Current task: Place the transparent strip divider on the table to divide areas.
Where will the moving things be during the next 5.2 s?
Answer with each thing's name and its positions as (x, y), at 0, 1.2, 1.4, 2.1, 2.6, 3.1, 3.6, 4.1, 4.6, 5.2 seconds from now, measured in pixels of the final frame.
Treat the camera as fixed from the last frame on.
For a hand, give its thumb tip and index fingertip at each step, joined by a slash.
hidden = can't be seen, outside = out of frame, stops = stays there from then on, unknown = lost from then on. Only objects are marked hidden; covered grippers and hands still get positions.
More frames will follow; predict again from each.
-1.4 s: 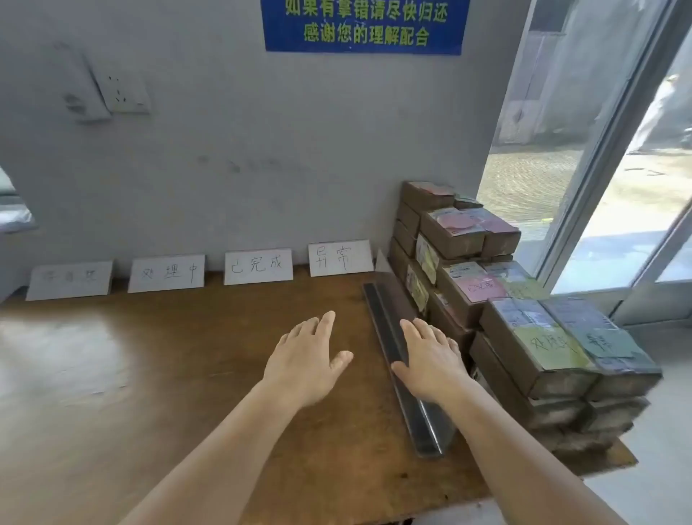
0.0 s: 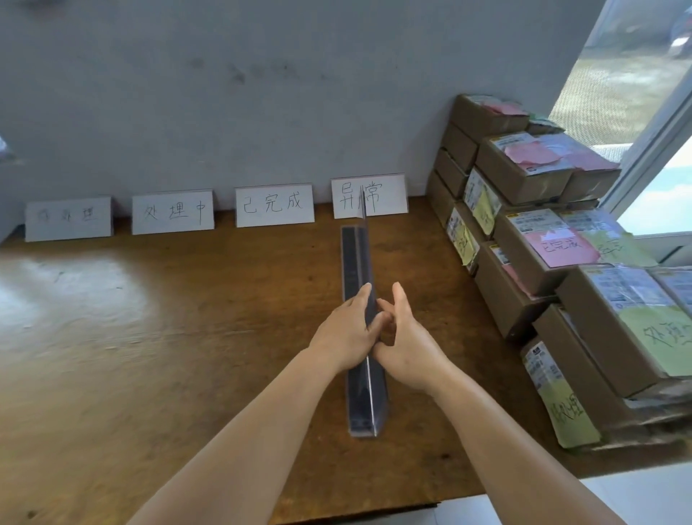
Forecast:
clear divider with dark strip: hidden hidden hidden (404, 325) (432, 312) (442, 298) (442, 297) (437, 290) stops
left hand: (388, 310)/(369, 276) (370, 314)/(358, 273) (369, 308)/(355, 266) (363, 301)/(355, 266) (368, 295)/(358, 263) (379, 293)/(365, 263) (380, 293)/(365, 262) (384, 296)/(369, 269) (377, 299)/(364, 271) (364, 297)/(348, 265)
right hand: (368, 344)/(397, 280) (378, 337)/(386, 294) (380, 335)/(385, 288) (438, 330)/(435, 287) (465, 321)/(463, 280) (472, 306)/(471, 261) (464, 298)/(473, 259) (413, 290)/(426, 252) (378, 317)/(382, 276) (376, 321)/(376, 277)

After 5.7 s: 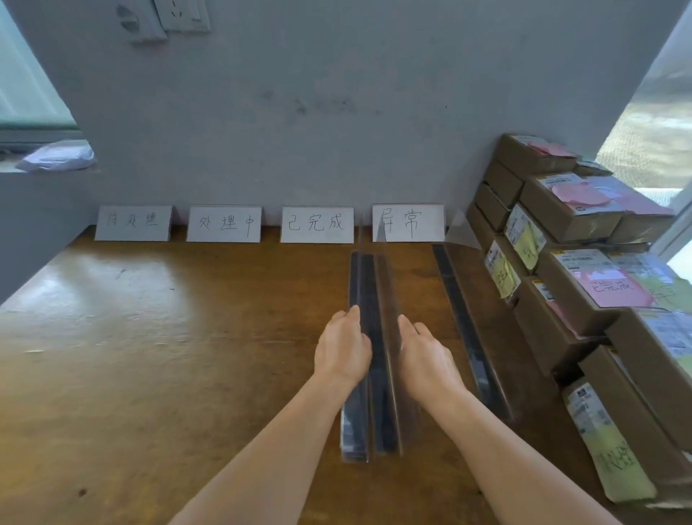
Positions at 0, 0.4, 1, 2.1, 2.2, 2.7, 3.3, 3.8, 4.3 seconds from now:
clear divider with dark strip: (383, 349) (372, 338) (378, 325) stops
clear divider with dark strip: (355, 352) (297, 351) (298, 347) (298, 347) (298, 347) (285, 350) (283, 348) (290, 348) (217, 353)
left hand: (359, 327)/(354, 299) (299, 329)/(293, 297) (308, 326)/(302, 295) (311, 325)/(303, 295) (311, 325)/(304, 297) (296, 329)/(290, 300) (294, 327)/(289, 298) (293, 325)/(292, 304) (217, 334)/(221, 303)
right hand: (396, 347)/(398, 311) (393, 330)/(393, 297) (396, 305)/(398, 293) (371, 319)/(399, 277) (359, 316)/(383, 275) (294, 348)/(310, 316) (287, 344)/(308, 316) (293, 341)/(304, 308) (273, 341)/(277, 301)

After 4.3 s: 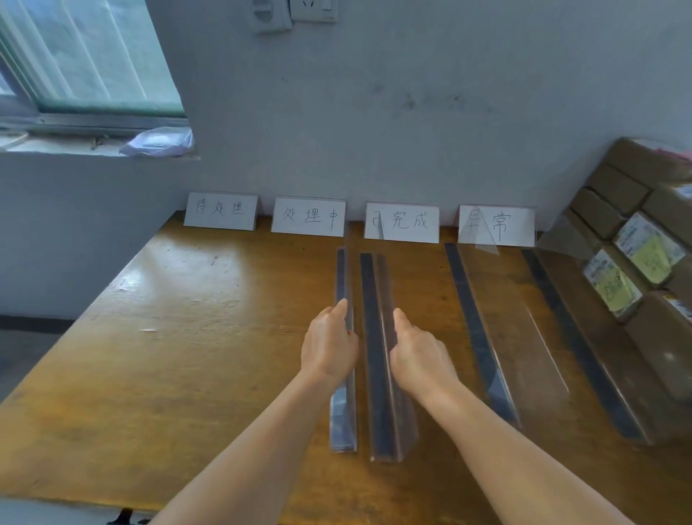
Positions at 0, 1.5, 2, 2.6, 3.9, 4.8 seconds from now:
clear divider with dark strip: (384, 352) (351, 317) (357, 315) stops
clear divider with dark strip: hidden hidden hidden hidden (239, 330) (232, 309)
clear divider with dark strip: (343, 346) (273, 335) (274, 335) (275, 336) (169, 325) (146, 313)
left hand: (344, 327)/(344, 296) (279, 315)/(277, 281) (290, 314)/(283, 286) (287, 311)/(286, 291) (170, 300)/(179, 305) (157, 291)/(163, 289)
right hand: (402, 339)/(402, 298) (351, 308)/(370, 273) (339, 310)/(371, 273) (290, 315)/(302, 288) (231, 312)/(239, 275) (227, 292)/(237, 257)

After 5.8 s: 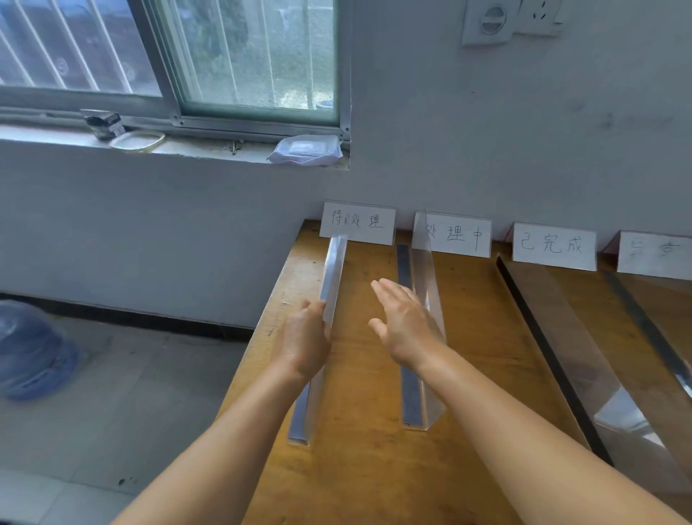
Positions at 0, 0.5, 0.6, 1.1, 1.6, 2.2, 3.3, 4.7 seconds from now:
clear divider with dark strip: (319, 338) (286, 307) (281, 298) (252, 249) (311, 321) (308, 340) (305, 327) (303, 324)
left hand: (320, 314)/(328, 306) (263, 312)/(281, 299) (250, 307)/(270, 297) (232, 259)/(219, 218) (281, 289)/(284, 267) (290, 305)/(298, 291) (292, 289)/(296, 270) (311, 300)/(313, 265)
right hand: (371, 314)/(375, 274) (307, 263)/(297, 258) (300, 252)/(298, 254) (291, 234)/(293, 240) (317, 271)/(312, 282) (274, 345)/(285, 308) (270, 320)/(279, 288) (313, 322)/(337, 287)

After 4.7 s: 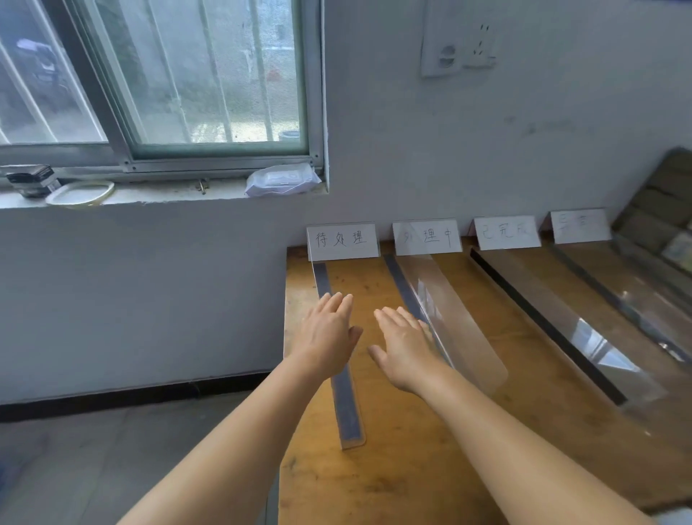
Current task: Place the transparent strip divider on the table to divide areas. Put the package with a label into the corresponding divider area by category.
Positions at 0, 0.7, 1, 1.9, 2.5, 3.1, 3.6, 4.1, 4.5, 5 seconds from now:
clear divider with dark strip: (560, 325) (560, 325) (566, 312) (550, 333) (539, 325) (537, 321) (527, 315) stops
left hand: (361, 319)/(350, 285) (570, 322)/(557, 282) (617, 349)/(601, 311) (568, 389)/(570, 357) (580, 373)/(556, 345) (574, 375)/(553, 341) (597, 371)/(574, 330) outside outside outside
right hand: (367, 339)/(377, 301) (571, 332)/(577, 306) (620, 350)/(617, 327) (630, 343)/(624, 306) (610, 339)/(607, 295) (611, 335)/(607, 296) (636, 352)/(648, 313) outside outside outside

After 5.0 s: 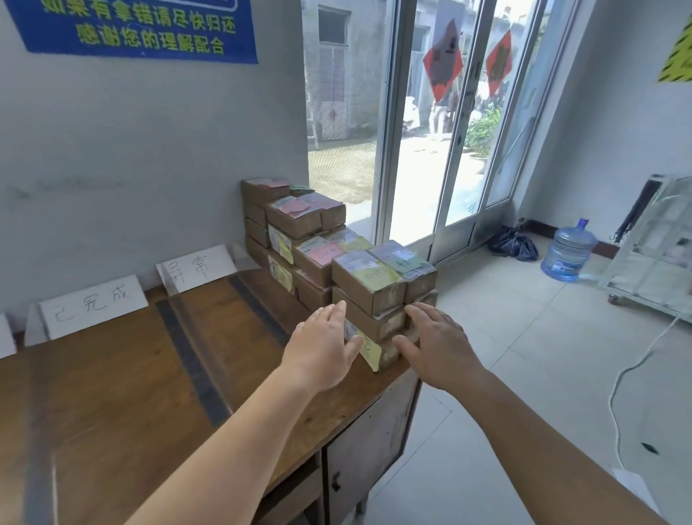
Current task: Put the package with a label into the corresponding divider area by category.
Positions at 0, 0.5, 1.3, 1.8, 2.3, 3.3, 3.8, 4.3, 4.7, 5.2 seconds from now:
cardboard package with yellow 处理中 note: (368, 279) (369, 281) (362, 284) (323, 259) (194, 263) (129, 292) (128, 298) (100, 293) outside outside
cardboard package with green 异常 note: (405, 266) (403, 266) (398, 269) (366, 238) (251, 244) (207, 295) (197, 294) (182, 290) stops
left hand: (360, 329)/(342, 292) (374, 273)/(341, 258) (370, 275)/(353, 278) (334, 263)/(311, 254) (183, 276)/(162, 262) (115, 292)/(93, 287) (117, 297)/(96, 291) (86, 295)/(61, 290) outside outside
right hand: (393, 330)/(405, 299) (407, 275)/(425, 253) (411, 261)/(415, 262) (394, 242)/(389, 231) (267, 252)/(268, 233) (217, 292)/(222, 280) (210, 295)/(210, 285) (139, 261)/(145, 242) outside outside

